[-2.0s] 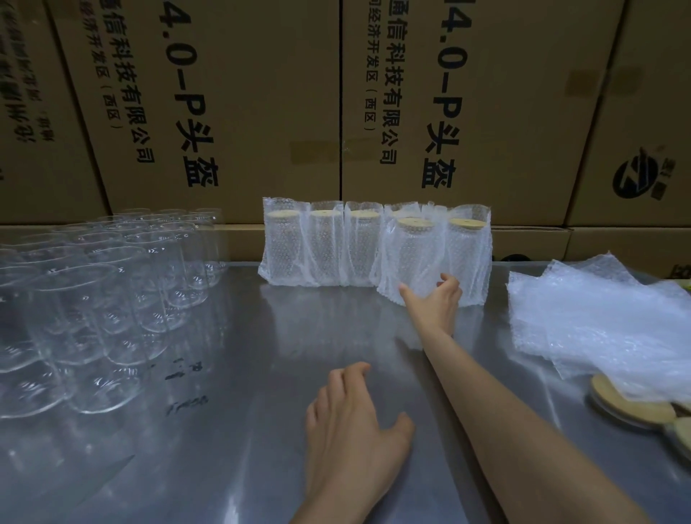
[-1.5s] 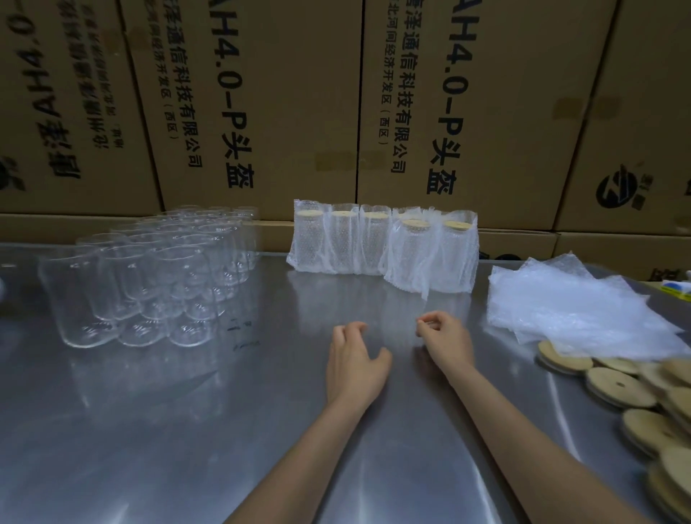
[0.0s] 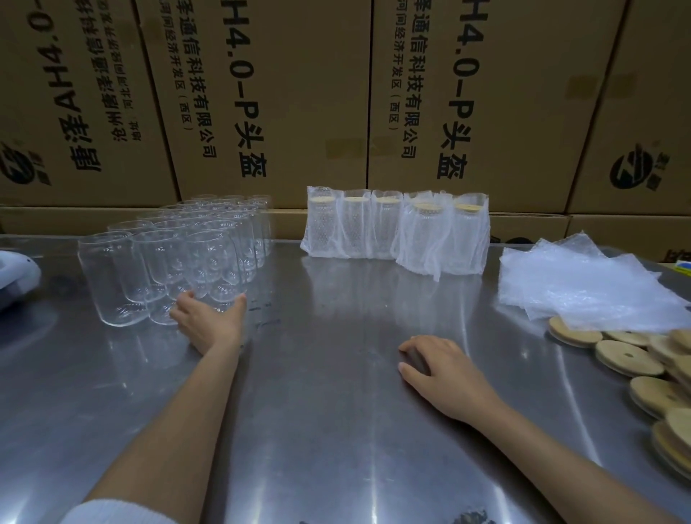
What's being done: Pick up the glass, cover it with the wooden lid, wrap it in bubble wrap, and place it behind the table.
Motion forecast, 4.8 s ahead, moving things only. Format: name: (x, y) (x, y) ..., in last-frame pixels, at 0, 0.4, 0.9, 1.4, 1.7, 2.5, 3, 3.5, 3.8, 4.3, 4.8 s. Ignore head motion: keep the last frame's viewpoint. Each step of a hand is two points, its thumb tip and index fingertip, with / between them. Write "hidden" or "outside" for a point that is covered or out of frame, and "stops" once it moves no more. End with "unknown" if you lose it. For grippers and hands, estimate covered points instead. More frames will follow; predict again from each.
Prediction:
clear drinking glass: (205, 277) (324, 290) (422, 311) (423, 314) (424, 314) (430, 314) (438, 323) (434, 324) (434, 325) (434, 327) (440, 325)
round wooden lid: (681, 427) (681, 427) (681, 427) (681, 427) outside (580, 367) (475, 244) (435, 262) (436, 266) stops
left hand: (241, 293)/(193, 294) (350, 324)/(311, 296) (426, 349)/(399, 309) (428, 355)/(403, 314) (429, 355)/(403, 312) (435, 354)/(407, 311) (442, 362)/(413, 318) stops
right hand: (398, 357)/(397, 342) (389, 341)/(396, 316) (408, 328)/(428, 313) (483, 332)/(517, 311) (597, 403)/(636, 386) (563, 362)/(566, 347) (451, 235)/(456, 225) (411, 263)/(413, 255) (417, 295)/(421, 260) (414, 295)/(418, 263) (528, 295)/(528, 288)

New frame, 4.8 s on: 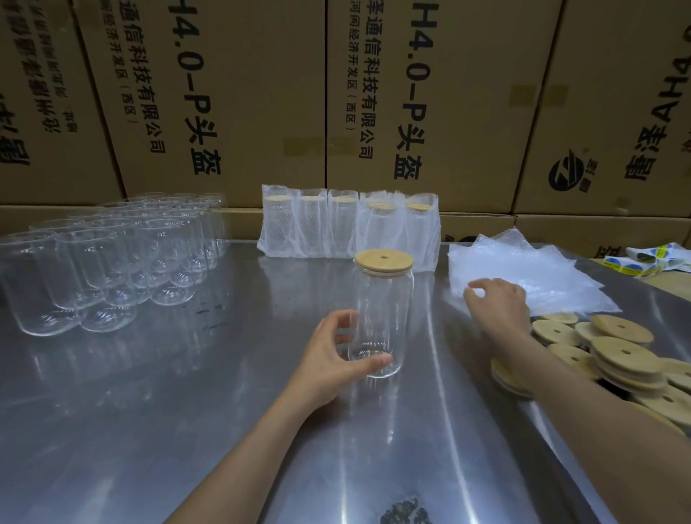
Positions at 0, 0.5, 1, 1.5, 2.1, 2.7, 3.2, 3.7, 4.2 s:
bubble wrap bag: (524, 276) (524, 276) (509, 272) (494, 276) (356, 224) (349, 253) (295, 261) (261, 327) (316, 325)
bubble wrap bag: hidden hidden hidden hidden hidden (431, 286) (500, 281) (512, 325) (521, 325)
left hand: (389, 356)/(362, 313) (391, 357)/(366, 315) (388, 356)/(365, 314) (389, 356)/(366, 315) (344, 291)/(293, 242) (305, 300)/(317, 277) (271, 321)/(299, 275) (292, 325)/(263, 336) (291, 315)/(301, 287)
right hand: (470, 289)/(471, 283) (498, 302)/(508, 295) (494, 270)/(494, 269) (500, 290)/(499, 297) (405, 209)/(403, 212) (407, 260)/(435, 215) (486, 269)/(473, 255) (443, 275)/(451, 266) (366, 297)/(399, 249)

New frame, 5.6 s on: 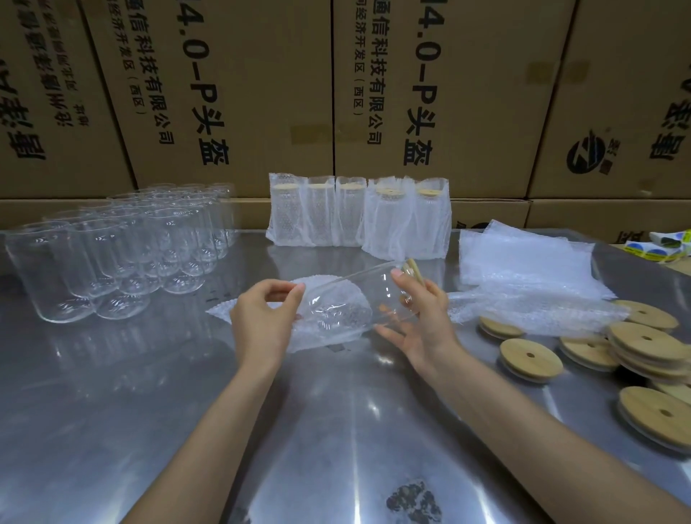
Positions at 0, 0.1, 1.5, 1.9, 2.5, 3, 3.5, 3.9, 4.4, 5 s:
clear drinking glass: (358, 299) (354, 300) (368, 292) (358, 299) (362, 295) (357, 301) (361, 296) (361, 293) (355, 289) (388, 271)
round wooden lid: (416, 279) (411, 278) (420, 298) (412, 294) (416, 302) (418, 307) (416, 303) (413, 301) (407, 286) (430, 241)
bubble wrap bag: (297, 313) (296, 314) (293, 305) (295, 312) (330, 295) (341, 290) (357, 286) (361, 285) (344, 290) (372, 272)
left hand: (299, 282)/(299, 288) (300, 281)/(299, 288) (316, 292)/(316, 270) (311, 279)/(321, 272) (256, 252)/(244, 235) (314, 276)/(312, 276) (340, 293)/(313, 257) (318, 271)/(319, 258) (323, 276)/(325, 270) (350, 273)/(350, 276)
right hand: (390, 272)/(405, 275) (383, 272)/(390, 267) (410, 267)/(414, 282) (391, 272)/(400, 291) (408, 273)/(398, 279) (407, 269)/(389, 270) (407, 279)/(380, 276) (411, 272)/(384, 271) (407, 252)/(383, 261) (347, 283)/(324, 288)

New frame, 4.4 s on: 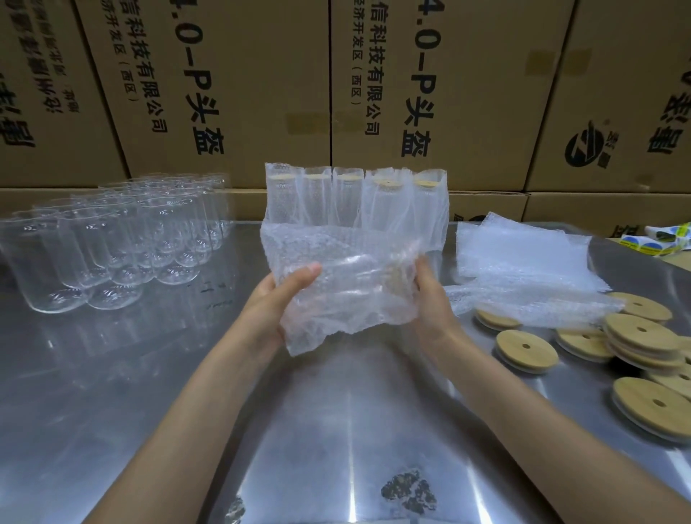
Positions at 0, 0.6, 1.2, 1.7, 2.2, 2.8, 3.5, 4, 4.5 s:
clear drinking glass: (351, 279) (386, 260) (404, 279) (366, 295) (353, 308) (319, 298) (357, 237) (343, 217) (345, 212)
round wooden lid: (404, 277) (431, 231) (439, 219) (368, 230) (353, 243) (315, 234) (358, 195) (342, 185) (345, 182)
bubble wrap bag: (340, 281) (370, 262) (394, 268) (367, 289) (354, 301) (315, 284) (356, 226) (343, 208) (345, 204)
left hand: (319, 266)/(321, 261) (346, 263)/(346, 266) (393, 299)/(392, 278) (391, 314)/(382, 261) (378, 302)/(377, 246) (340, 247)/(259, 181) (357, 265)/(323, 246) (351, 238)/(335, 227) (351, 228)/(337, 216)
right hand: (404, 242)/(380, 252) (343, 273)/(320, 278) (408, 229)/(404, 221) (343, 281)/(360, 237) (348, 269)/(342, 241) (301, 354)/(330, 268) (328, 270)/(371, 236) (332, 243)/(365, 216) (343, 233)/(366, 210)

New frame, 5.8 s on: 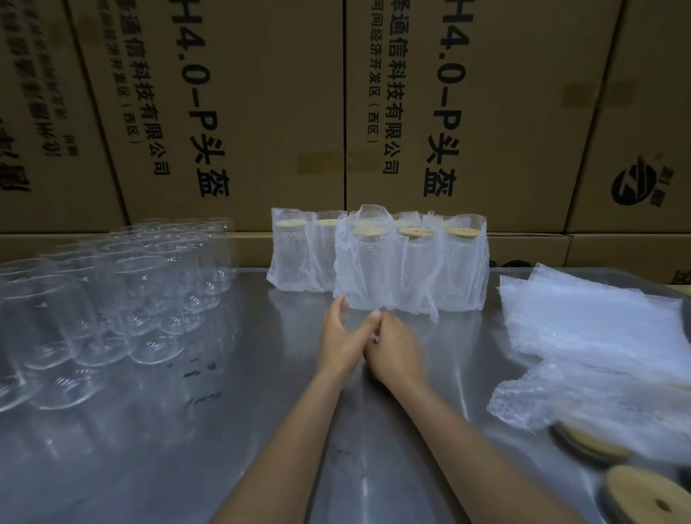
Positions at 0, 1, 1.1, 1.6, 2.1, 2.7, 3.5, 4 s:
clear drinking glass: (49, 340) (46, 344) (48, 342) (57, 339) (213, 365) (407, 395) (412, 407) (415, 413)
bubble wrap bag: (599, 407) (599, 407) (599, 407) (599, 407) (599, 407) (599, 407) (654, 428) outside
left hand: (376, 312)/(344, 293) (116, 362)/(14, 379) (118, 357)/(15, 371) (103, 356)/(19, 365) (248, 411)/(197, 369) (411, 431)/(368, 376) (428, 445)/(374, 383) (428, 447)/(375, 385)
right hand: (372, 332)/(374, 325) (383, 434)/(373, 419) (382, 432)/(373, 419) (381, 431)/(371, 419) (351, 444)/(362, 388) (395, 419)/(428, 378) (529, 423)/(538, 457) (552, 434)/(562, 415)

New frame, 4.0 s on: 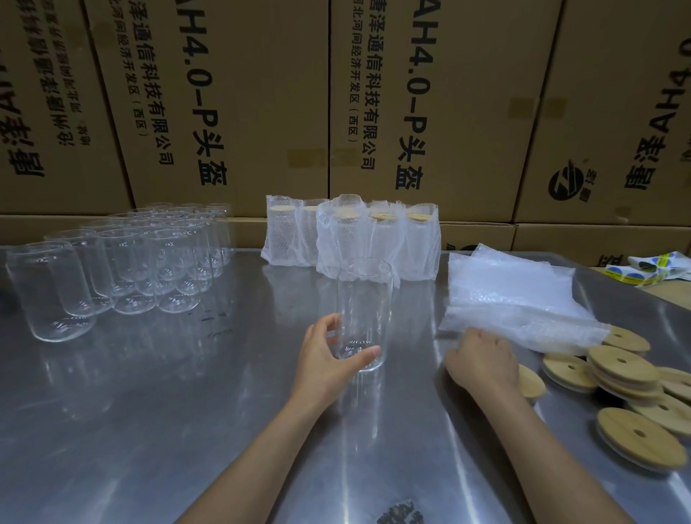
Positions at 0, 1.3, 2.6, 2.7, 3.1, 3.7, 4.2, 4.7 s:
clear drinking glass: (364, 316) (377, 326) (379, 327) (379, 327) (378, 336) (378, 336) (378, 336) (402, 316)
round wooden lid: (488, 351) (379, 266) (380, 268) (381, 269) (380, 271) (380, 271) (380, 271) (443, 277)
bubble wrap bag: (524, 327) (524, 327) (498, 339) (497, 337) (420, 252) (328, 301) (291, 329) (286, 352)
left hand: (376, 348)/(344, 313) (397, 361)/(359, 320) (391, 358)/(356, 320) (391, 359)/(356, 319) (385, 323)/(341, 278) (268, 272)/(303, 284) (250, 318)/(241, 328) (332, 335)/(323, 321)
right hand: (460, 346)/(471, 338) (366, 271)/(365, 259) (458, 339)/(452, 335) (455, 316)/(450, 320) (457, 249)/(451, 233) (389, 288)/(391, 256) (362, 309)/(386, 261) (399, 290)/(453, 278)

